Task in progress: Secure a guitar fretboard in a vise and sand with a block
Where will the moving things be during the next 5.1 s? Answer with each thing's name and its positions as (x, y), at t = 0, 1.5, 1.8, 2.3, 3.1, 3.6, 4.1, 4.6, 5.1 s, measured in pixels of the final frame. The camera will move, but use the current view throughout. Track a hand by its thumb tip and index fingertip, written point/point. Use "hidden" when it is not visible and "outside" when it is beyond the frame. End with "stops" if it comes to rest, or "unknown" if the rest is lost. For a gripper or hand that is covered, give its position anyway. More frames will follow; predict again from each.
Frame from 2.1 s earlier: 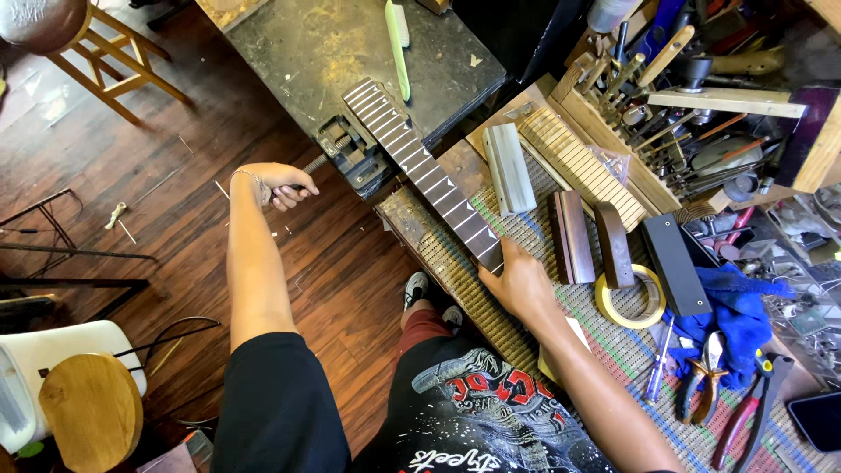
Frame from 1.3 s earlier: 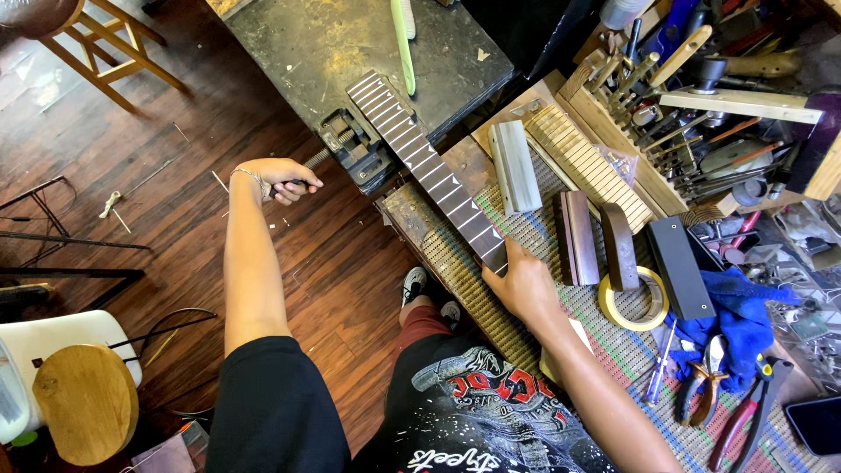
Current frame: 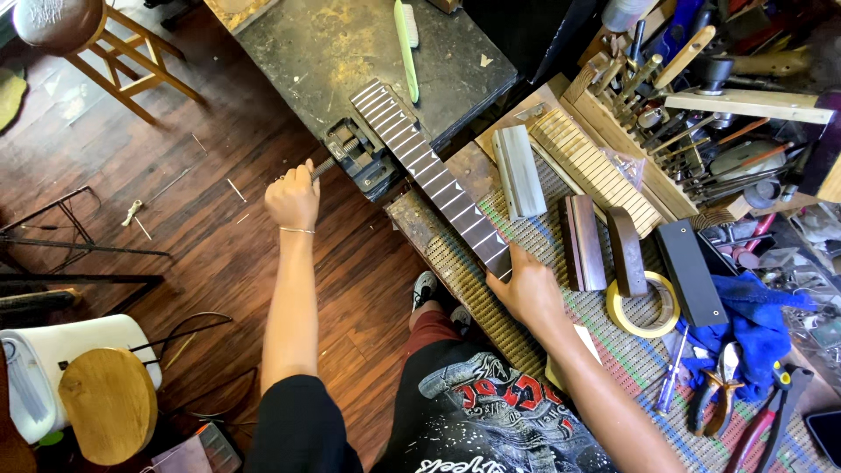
guitar neck with dark fretboard: (455, 204) (452, 203) (452, 202) (463, 218) (465, 215) (458, 218) (459, 225) stops
metal vise screw handle: (307, 180) (308, 179) (307, 180) (308, 176) (302, 190) (308, 179) (310, 178) (289, 191) (289, 191)
reddish-brown wooden file block: (583, 243) (583, 243) (583, 243) (583, 243) (583, 243) (583, 243) (583, 243) (566, 245) (504, 355)
left hand: (310, 164)/(305, 183) (318, 185)/(312, 190) (312, 174)/(309, 184) (320, 184)/(310, 186) (338, 188)/(327, 200) (315, 183)/(305, 191) (311, 183)/(308, 184) (449, 288)/(434, 263) (494, 330)/(469, 276)
right hand: (486, 278)/(510, 250) (487, 276)/(506, 250) (488, 277)/(509, 249) (521, 328)/(536, 281) (520, 313)/(534, 280) (510, 311)/(532, 282) (529, 299)/(554, 259) (556, 277)/(574, 235) (501, 392)/(504, 350)

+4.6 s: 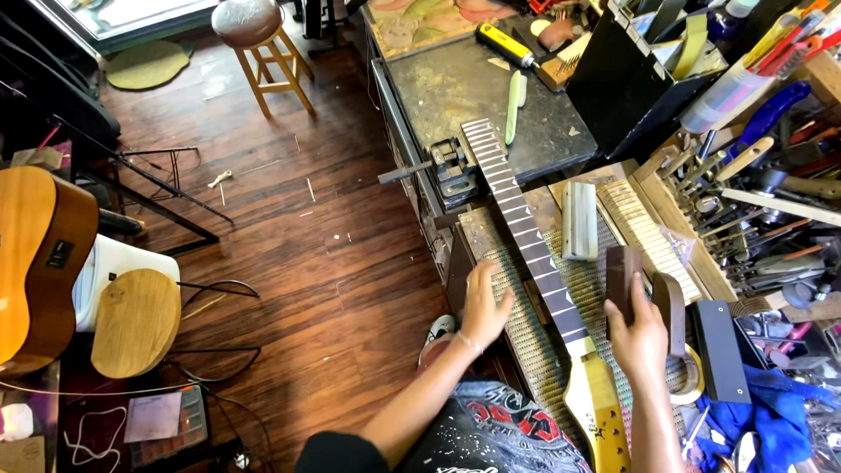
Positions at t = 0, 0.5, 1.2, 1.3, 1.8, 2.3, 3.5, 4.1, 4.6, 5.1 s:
reddish-brown wooden file block: (623, 281) (548, 346) (602, 392) (600, 377) (634, 334) (614, 299) (619, 311) stops
long black sanding block: (719, 352) (719, 352) (719, 352) (719, 352) (719, 352) (719, 352) (554, 357) (563, 365) (579, 372) (581, 371)
left hand: (505, 290)/(500, 264) (546, 321)/(532, 277) (568, 360)/(580, 366) (563, 363)/(576, 381) (535, 320)/(528, 302) (531, 315)/(531, 305) (533, 305)/(543, 279) (530, 300)/(545, 311) (542, 356)/(553, 329) (545, 358)/(567, 345)
right hand: (607, 307)/(633, 275) (535, 382)/(551, 340) (572, 399)/(607, 348) (564, 368)/(595, 336) (618, 338)/(644, 307) (605, 323)/(629, 295) (566, 390)/(576, 352) (564, 425)/(605, 359) (576, 400)/(645, 353) (540, 376)/(555, 344)

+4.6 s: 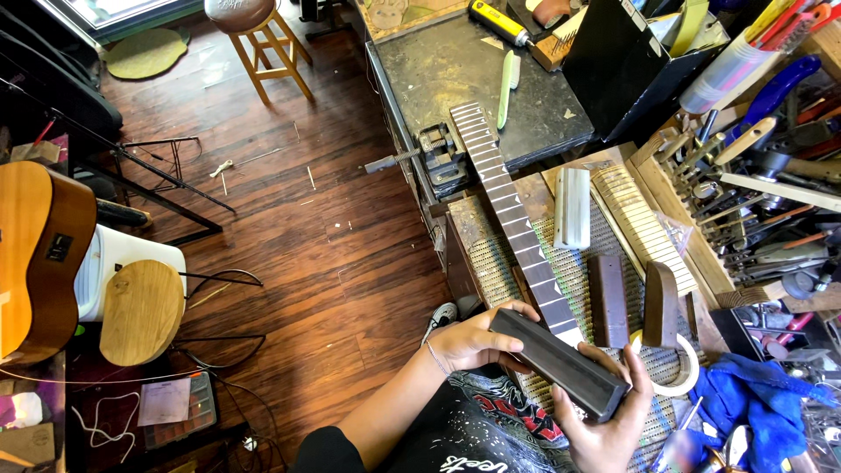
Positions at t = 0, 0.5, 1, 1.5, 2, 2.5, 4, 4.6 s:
long black sanding block: (557, 364) (562, 362) (550, 330) (546, 315) (540, 283) (533, 257) (510, 198) (528, 247)
left hand: (520, 348)/(534, 320) (524, 349)/(550, 335) (538, 336)/(534, 317) (523, 307)/(521, 303) (532, 278)/(504, 252) (523, 253)/(497, 232) (500, 201)/(477, 180) (519, 250)/(494, 226)
right hand: (550, 393)/(622, 346) (519, 367)/(536, 335) (529, 352)/(568, 332) (534, 348)/(555, 308) (536, 318)/(536, 285) (529, 292)/(529, 263) (505, 244)/(504, 212) (526, 288)/(526, 261)

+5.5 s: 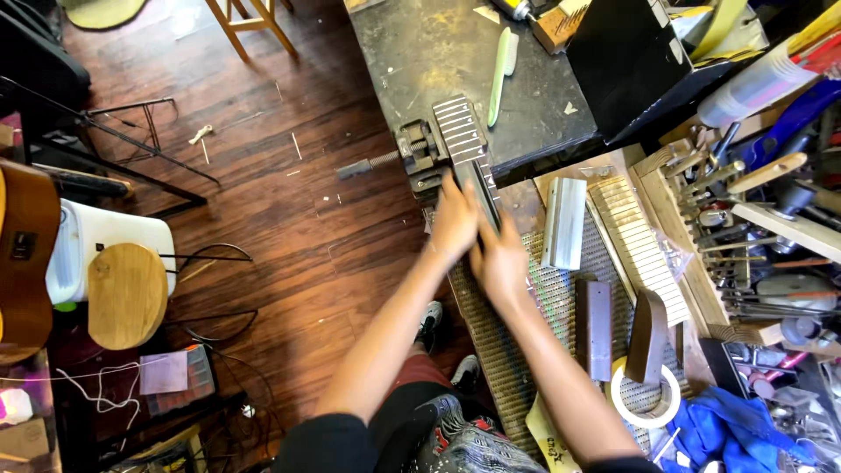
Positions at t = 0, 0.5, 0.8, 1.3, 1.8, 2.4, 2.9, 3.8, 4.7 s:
long black sanding block: (478, 198) (531, 339) (498, 252) (451, 129) (469, 184) (530, 342) (469, 179) (514, 301) (471, 176)
left hand: (468, 184)/(451, 172) (523, 324)/(498, 297) (488, 235)/(466, 220) (446, 111)/(436, 117) (454, 169)/(445, 164) (519, 324)/(499, 301) (455, 161)/(447, 157) (504, 282)/(491, 262) (458, 160)/(450, 162)
right hand: (476, 242)/(479, 214) (527, 376)/(534, 349) (499, 295)/(501, 261) (447, 165)/(452, 136) (467, 228)/(471, 193) (529, 375)/(532, 349) (473, 229)/(471, 184) (513, 337)/(514, 307) (469, 218)/(473, 184)

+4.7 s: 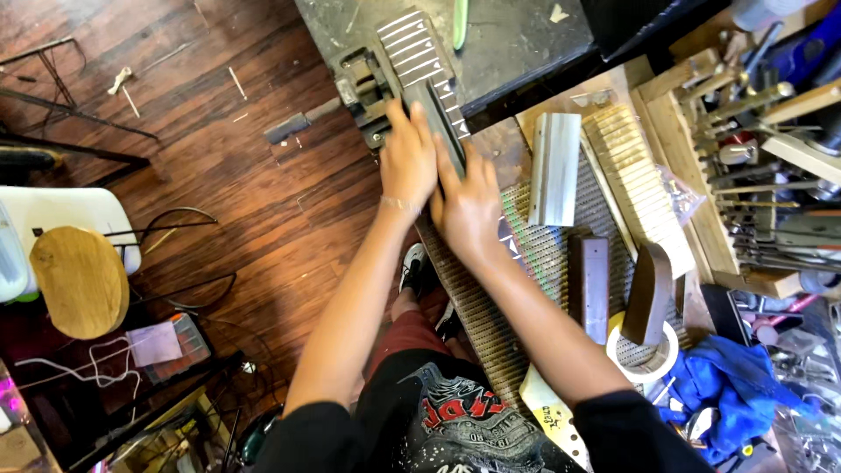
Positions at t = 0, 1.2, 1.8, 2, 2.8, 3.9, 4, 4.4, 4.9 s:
long black sanding block: (436, 126) (514, 312) (438, 137) (403, 68) (494, 270) (395, 37) (402, 64) (506, 288) (493, 259)
left hand: (417, 107)/(409, 108) (497, 290)/(483, 266) (414, 115)/(404, 107) (379, 43)/(374, 44) (476, 252)/(465, 227) (367, 13)/(370, 32) (377, 36)/(374, 37) (491, 266)/(472, 242) (470, 231)/(456, 212)
right hand: (439, 180)/(440, 137) (512, 342)/(512, 321) (440, 180)/(437, 149) (412, 120)/(404, 73) (496, 308)/(494, 281) (405, 101)/(393, 48) (415, 122)/(404, 72) (508, 323)/(511, 297) (492, 296)/(492, 265)

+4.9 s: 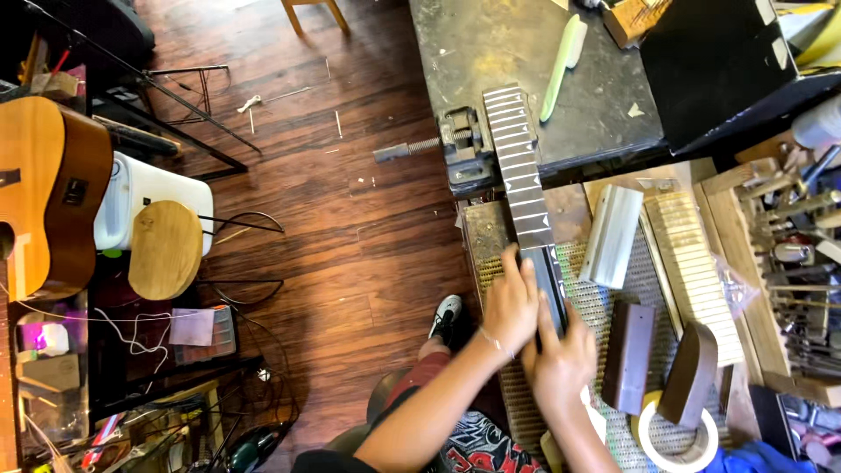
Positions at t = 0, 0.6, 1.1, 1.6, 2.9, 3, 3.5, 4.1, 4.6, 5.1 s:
long black sanding block: (544, 293) (500, 106) (540, 286) (548, 327) (552, 328) (552, 336) (530, 246) (496, 103) (544, 300) (543, 297)
left hand: (529, 261)/(517, 247) (486, 80)/(477, 91) (524, 258)/(516, 248) (531, 296)/(527, 285) (535, 294)/(529, 279) (538, 302)/(531, 288) (513, 211)/(511, 214) (481, 76)/(477, 83) (525, 263)/(521, 256) (523, 262)/(522, 256)
right hand: (536, 327)/(543, 297) (490, 150)/(497, 115) (532, 324)/(539, 294) (546, 361)/(549, 334) (544, 360)/(552, 333) (545, 367)/(554, 341) (522, 281)/(530, 248) (488, 147)/(495, 111) (536, 332)/(546, 301) (536, 329)/(543, 300)

